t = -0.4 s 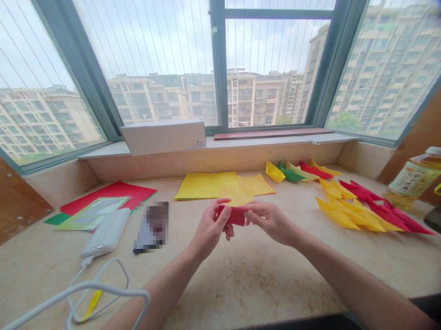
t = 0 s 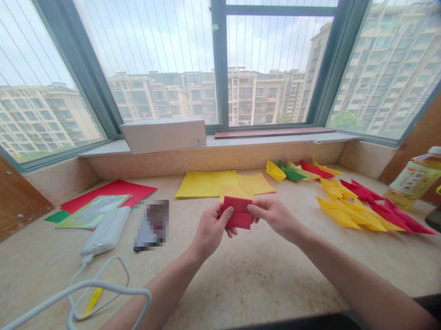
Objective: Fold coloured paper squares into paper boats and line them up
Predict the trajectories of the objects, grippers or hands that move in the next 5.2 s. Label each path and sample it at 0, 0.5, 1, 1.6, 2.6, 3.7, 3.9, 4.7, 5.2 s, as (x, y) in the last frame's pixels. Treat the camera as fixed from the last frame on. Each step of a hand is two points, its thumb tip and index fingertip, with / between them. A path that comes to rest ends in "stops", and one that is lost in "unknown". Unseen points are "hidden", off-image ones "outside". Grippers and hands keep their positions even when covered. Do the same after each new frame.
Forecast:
folded red paper: (238, 213) (238, 213) (237, 213) (238, 215) (241, 213) (235, 210) (238, 211) (241, 226) (240, 227)
left hand: (236, 207)/(236, 212) (237, 207)/(238, 213) (236, 207)/(237, 211) (237, 209)/(236, 209) (239, 210)/(238, 210) (236, 208)/(223, 191) (241, 213)/(228, 194) (239, 211)/(245, 216) (245, 217)/(245, 217)
right hand: (246, 206)/(245, 217) (246, 209)/(245, 219) (246, 207)/(242, 216) (244, 214)/(239, 216) (247, 208)/(247, 215) (250, 209)/(241, 196) (250, 208)/(241, 203) (247, 206)/(245, 211) (246, 208)/(250, 213)

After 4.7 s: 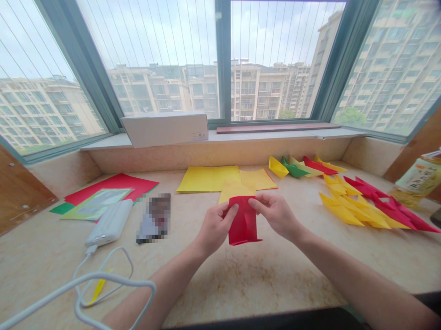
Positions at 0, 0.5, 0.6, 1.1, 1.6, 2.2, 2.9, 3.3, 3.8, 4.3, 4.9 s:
folded red paper: (243, 221) (242, 221) (241, 220) (239, 223) (240, 214) (245, 207) (243, 207) (243, 205) (241, 207) (243, 212) (237, 205)
left hand: (241, 206)/(247, 211) (247, 212)/(247, 212) (245, 209)/(247, 211) (247, 212)/(244, 213) (235, 200)/(243, 204) (247, 216)/(235, 187) (238, 204)/(242, 201) (236, 207)/(243, 207) (240, 203)/(237, 209) (244, 209)/(240, 214) (243, 206)/(236, 210)
right hand: (249, 201)/(248, 206) (248, 203)/(252, 208) (247, 205)/(249, 204) (250, 211)/(244, 212) (253, 207)/(245, 208) (252, 201)/(256, 191) (253, 201)/(250, 199) (253, 196)/(246, 196) (250, 199)/(247, 207) (255, 206)/(242, 206) (249, 203)/(248, 217)

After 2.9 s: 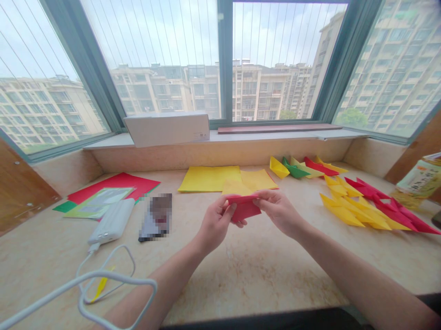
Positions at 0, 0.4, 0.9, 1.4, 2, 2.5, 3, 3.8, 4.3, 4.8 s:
left hand: (239, 203)/(243, 201) (237, 207)/(244, 207) (241, 203)/(238, 208) (245, 208)/(241, 213) (244, 206)/(237, 210) (242, 204)/(248, 209) (245, 211)/(247, 208) (235, 198)/(235, 202) (233, 199)/(234, 205) (251, 219)/(248, 217)
right hand: (254, 201)/(251, 199) (254, 196)/(247, 196) (251, 199)/(248, 207) (256, 205)/(243, 206) (250, 203)/(248, 217) (253, 199)/(252, 218) (253, 196)/(251, 208) (248, 204)/(243, 194) (248, 204)/(242, 201) (254, 203)/(247, 189)

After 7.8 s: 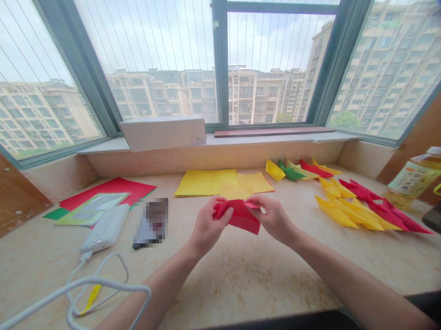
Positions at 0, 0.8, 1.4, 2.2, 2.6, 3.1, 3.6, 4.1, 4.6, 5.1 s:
folded red paper: (238, 215) (245, 236) (243, 231) (242, 232) (239, 225) (238, 224) (238, 221) stops
left hand: (234, 209)/(229, 206) (245, 225)/(245, 221) (246, 218)/(245, 223) (249, 224)/(243, 218) (244, 221)/(244, 213) (242, 220)/(238, 215) (245, 217)/(245, 213) (243, 214)/(245, 210) (242, 216)/(240, 209) (243, 214)/(241, 210)
right hand: (249, 206)/(244, 205) (244, 218)/(240, 208) (245, 217)/(239, 205) (243, 215)/(240, 200) (247, 215)/(241, 198) (248, 212)/(241, 201) (249, 213)/(242, 199) (249, 215)/(242, 196) (243, 210)/(239, 208) (245, 209)/(243, 202)

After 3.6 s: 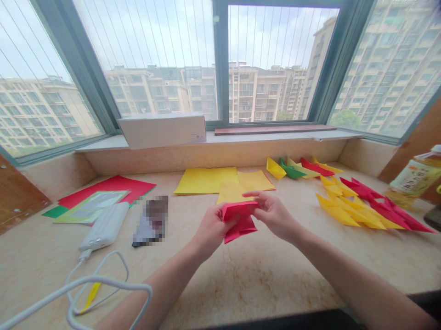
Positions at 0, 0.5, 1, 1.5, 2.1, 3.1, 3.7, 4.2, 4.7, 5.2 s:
folded red paper: (239, 220) (237, 216) (236, 217) (238, 217) (243, 212) (246, 214) (250, 214) (250, 213) (251, 228) (254, 233)
left hand: (246, 216)/(246, 212) (244, 212)/(246, 209) (243, 214)/(241, 207) (244, 213)/(242, 208) (233, 206)/(236, 194) (235, 202)/(237, 198) (243, 209)/(242, 210) (241, 207)/(241, 212) (249, 221)/(246, 223) (252, 228)/(248, 233)
right hand: (249, 211)/(243, 198) (250, 213)/(243, 195) (244, 209)/(240, 207) (246, 208)/(244, 200) (259, 206)/(249, 206) (259, 206)/(249, 211) (257, 203)/(252, 201) (253, 196)/(250, 192) (247, 205)/(246, 206) (252, 202)/(253, 214)

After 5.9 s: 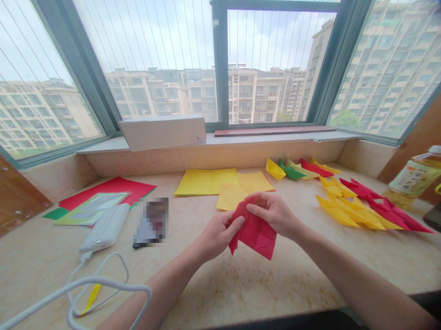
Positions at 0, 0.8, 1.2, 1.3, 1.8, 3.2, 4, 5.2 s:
folded red paper: (253, 228) (249, 228) (234, 209) (234, 211) (239, 216) (238, 217) (243, 229) (237, 209)
left hand: (249, 218)/(246, 232) (250, 219)/(249, 229) (232, 203)/(234, 207) (233, 204)/(234, 206) (239, 211)/(240, 209) (238, 212)/(239, 210) (247, 219)/(247, 226) (239, 211)/(241, 210)
right hand: (248, 207)/(246, 203) (249, 204)/(245, 199) (256, 209)/(246, 206) (255, 210)/(246, 210) (253, 200)/(251, 204) (250, 214)/(246, 213) (244, 210)/(246, 208) (241, 217)/(238, 203)

